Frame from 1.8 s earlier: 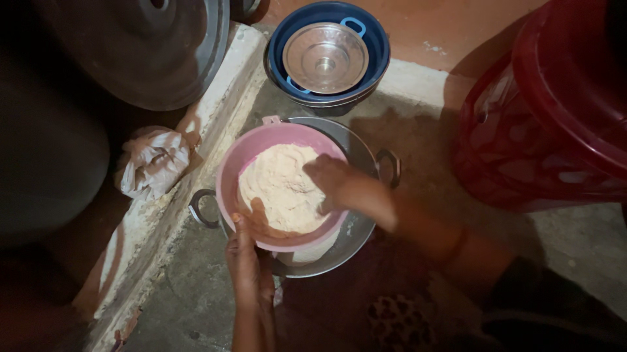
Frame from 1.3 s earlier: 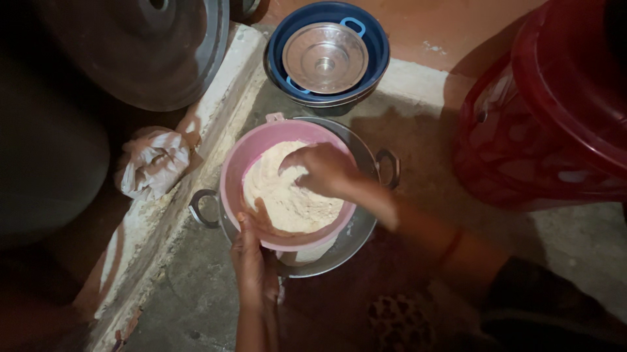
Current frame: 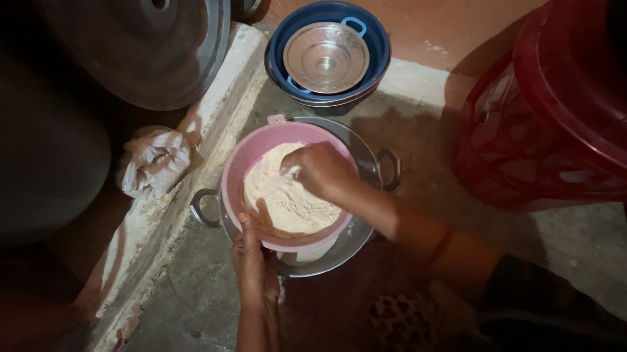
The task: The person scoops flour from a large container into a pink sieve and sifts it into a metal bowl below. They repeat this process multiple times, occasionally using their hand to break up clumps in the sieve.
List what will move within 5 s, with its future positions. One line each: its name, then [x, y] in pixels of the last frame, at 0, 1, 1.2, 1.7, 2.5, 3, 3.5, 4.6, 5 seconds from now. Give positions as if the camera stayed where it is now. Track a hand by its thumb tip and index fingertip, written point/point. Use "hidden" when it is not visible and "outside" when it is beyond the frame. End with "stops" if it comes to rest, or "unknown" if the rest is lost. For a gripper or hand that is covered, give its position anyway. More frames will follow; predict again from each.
left hand: [242, 217]/[262, 218] [240, 217]/[260, 221] [241, 217]/[262, 220] [246, 217]/[265, 222] [245, 216]/[262, 218] [246, 217]/[264, 214] [238, 221]/[255, 218] [221, 219]/[243, 214] [191, 236]/[233, 217]
right hand: [298, 178]/[285, 174] [284, 187]/[286, 184] [286, 180]/[282, 181] [273, 189]/[261, 168] [283, 192]/[263, 184] [287, 184]/[270, 183] [280, 210]/[277, 200] [328, 156]/[328, 150] [332, 164]/[332, 157]

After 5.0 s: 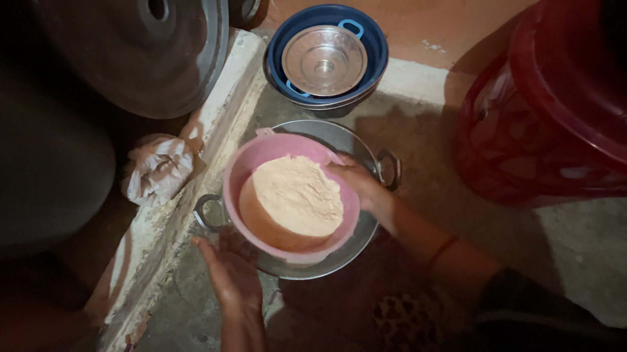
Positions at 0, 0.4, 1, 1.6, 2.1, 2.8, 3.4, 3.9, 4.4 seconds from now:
pink plastic sieve: [291, 197] [292, 168] [292, 182] [275, 190] [287, 174] [290, 165] [287, 184] [295, 177] [285, 179]
left hand: [192, 243]/[233, 223] [202, 243]/[237, 227] [203, 231]/[241, 222] [253, 223]/[254, 226] [197, 243]/[228, 227] [200, 242]/[235, 224] [215, 223]/[246, 207] [216, 216]/[248, 208] [258, 210]/[260, 211]
right hand: [331, 167]/[330, 160] [331, 153]/[327, 151] [330, 153]/[323, 152] [318, 173]/[325, 162] [334, 166]/[330, 155] [333, 156]/[329, 149] [331, 161]/[328, 150] [337, 156]/[336, 146] [334, 165]/[332, 158]

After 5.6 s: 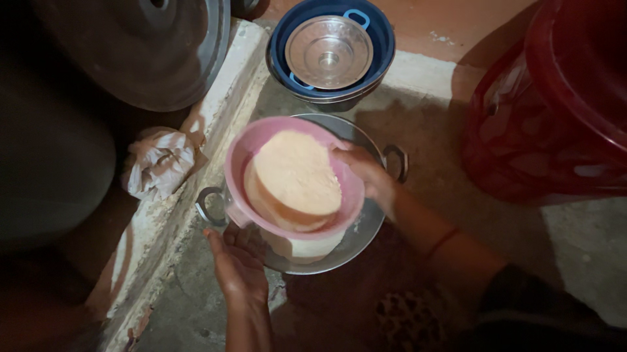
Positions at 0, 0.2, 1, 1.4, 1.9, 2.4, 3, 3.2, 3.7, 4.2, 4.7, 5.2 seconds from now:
pink plastic sieve: [294, 178] [294, 172] [277, 187] [288, 181] [288, 179] [291, 176] [291, 160] [293, 169] [276, 193] [286, 177] stops
left hand: [205, 232]/[241, 217] [209, 233]/[239, 220] [250, 230]/[262, 232] [209, 229]/[240, 217] [201, 233]/[236, 218] [200, 233]/[238, 216] [204, 233]/[238, 217] [202, 231]/[238, 217] [239, 226]/[246, 225] [192, 235]/[219, 228] [190, 236]/[228, 217] [191, 230]/[230, 217]
right hand: [331, 147]/[326, 143] [330, 147]/[323, 145] [319, 164]/[320, 154] [333, 160]/[332, 146] [332, 159]/[331, 148] [333, 156]/[330, 148] [336, 148]/[329, 145] [337, 147]/[329, 145] [318, 162]/[319, 152] [329, 168]/[329, 149] [331, 165]/[330, 148] [327, 164]/[325, 147]

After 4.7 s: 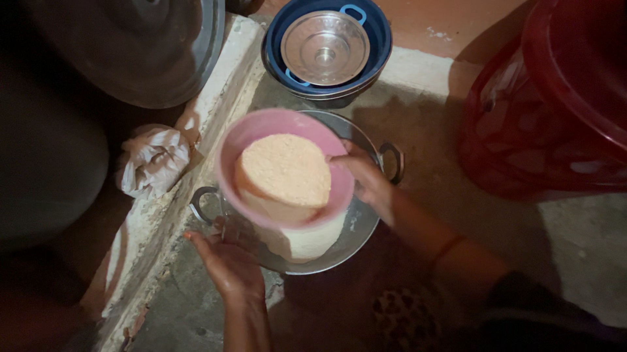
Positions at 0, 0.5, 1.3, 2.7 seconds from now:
pink plastic sieve: [285, 170] [284, 172] [284, 171] [281, 196]
left hand: [185, 235]/[224, 215] [186, 229]/[226, 216] [203, 221]/[235, 213] [237, 225]/[245, 226]
right hand: [329, 163]/[327, 146] [325, 161]/[322, 145] [335, 153]/[334, 145] [316, 150]/[310, 143]

